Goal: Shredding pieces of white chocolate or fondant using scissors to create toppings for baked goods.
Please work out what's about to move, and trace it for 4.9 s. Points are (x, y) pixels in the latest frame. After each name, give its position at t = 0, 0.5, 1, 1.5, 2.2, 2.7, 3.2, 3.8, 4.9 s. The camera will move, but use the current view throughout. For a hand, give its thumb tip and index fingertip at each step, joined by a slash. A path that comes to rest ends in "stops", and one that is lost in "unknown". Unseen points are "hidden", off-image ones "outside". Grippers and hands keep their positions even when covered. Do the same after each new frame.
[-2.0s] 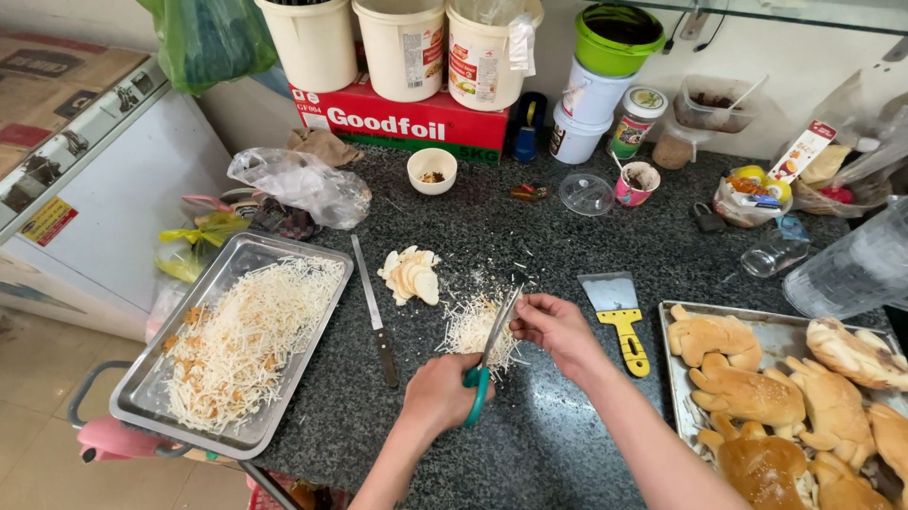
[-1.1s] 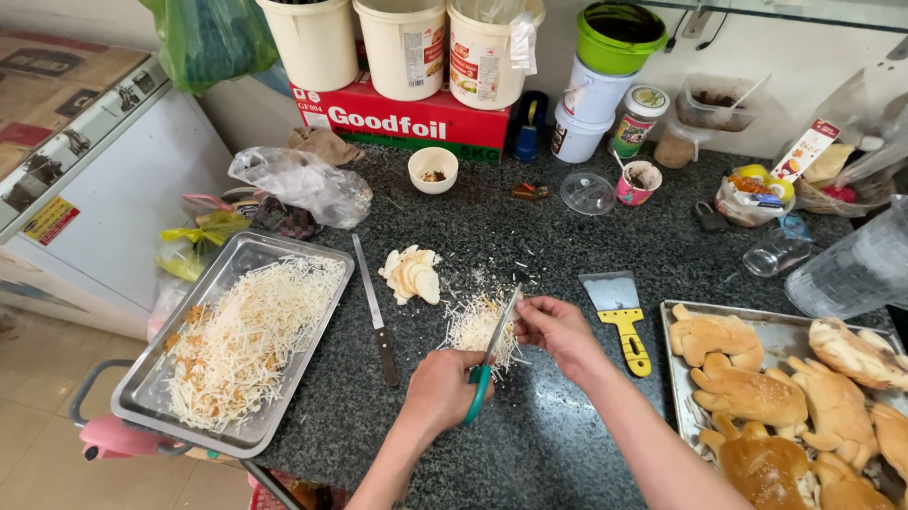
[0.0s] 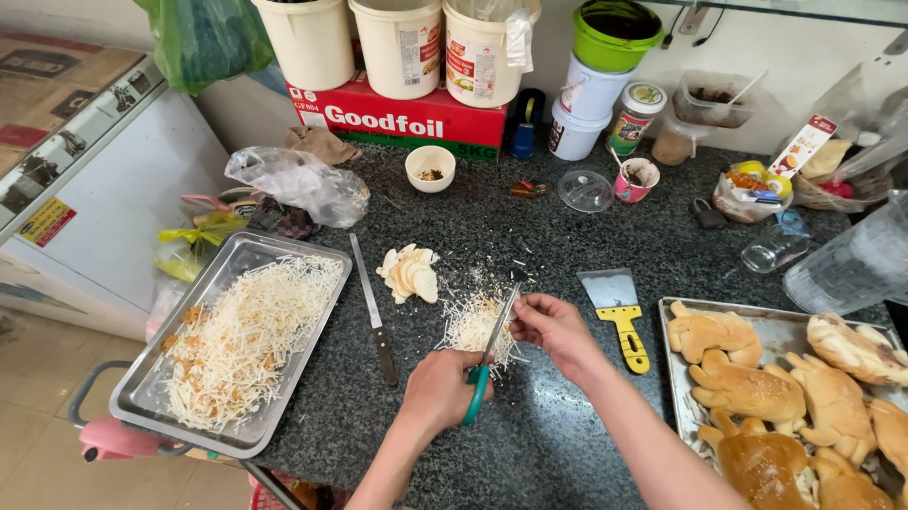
left hand: (484, 389)/(487, 367) (479, 384)/(478, 382) (485, 390)/(485, 378) (485, 389)/(488, 368) (486, 390)/(485, 379) (484, 390)/(487, 368) (479, 386)/(476, 374) (484, 393)/(487, 375) (484, 390)/(483, 386)

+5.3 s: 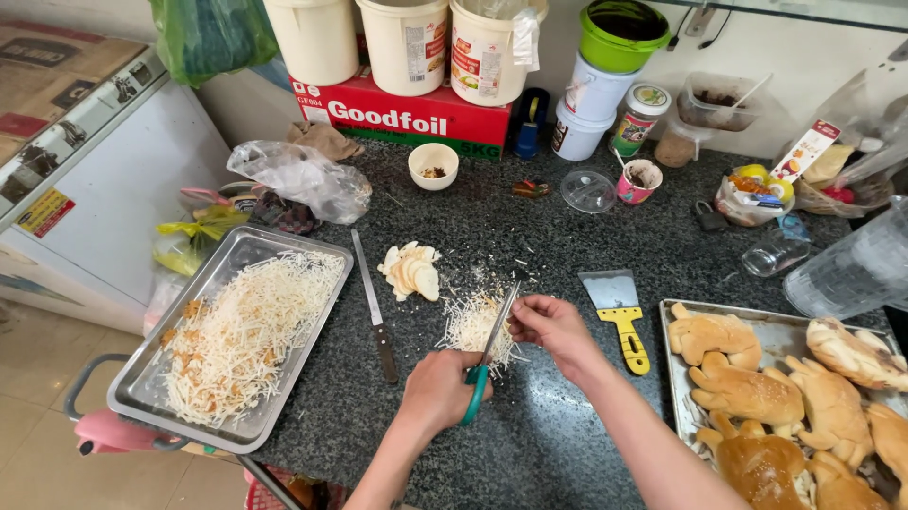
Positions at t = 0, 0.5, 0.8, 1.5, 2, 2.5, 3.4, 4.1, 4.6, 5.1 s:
left hand: (483, 390)/(486, 369) (481, 387)/(479, 376) (484, 390)/(481, 391) (486, 391)/(489, 370) (488, 391)/(486, 389) (488, 395)/(488, 368) (486, 390)/(484, 388) (485, 390)/(487, 366) (487, 391)/(484, 389) (485, 394)/(488, 369)

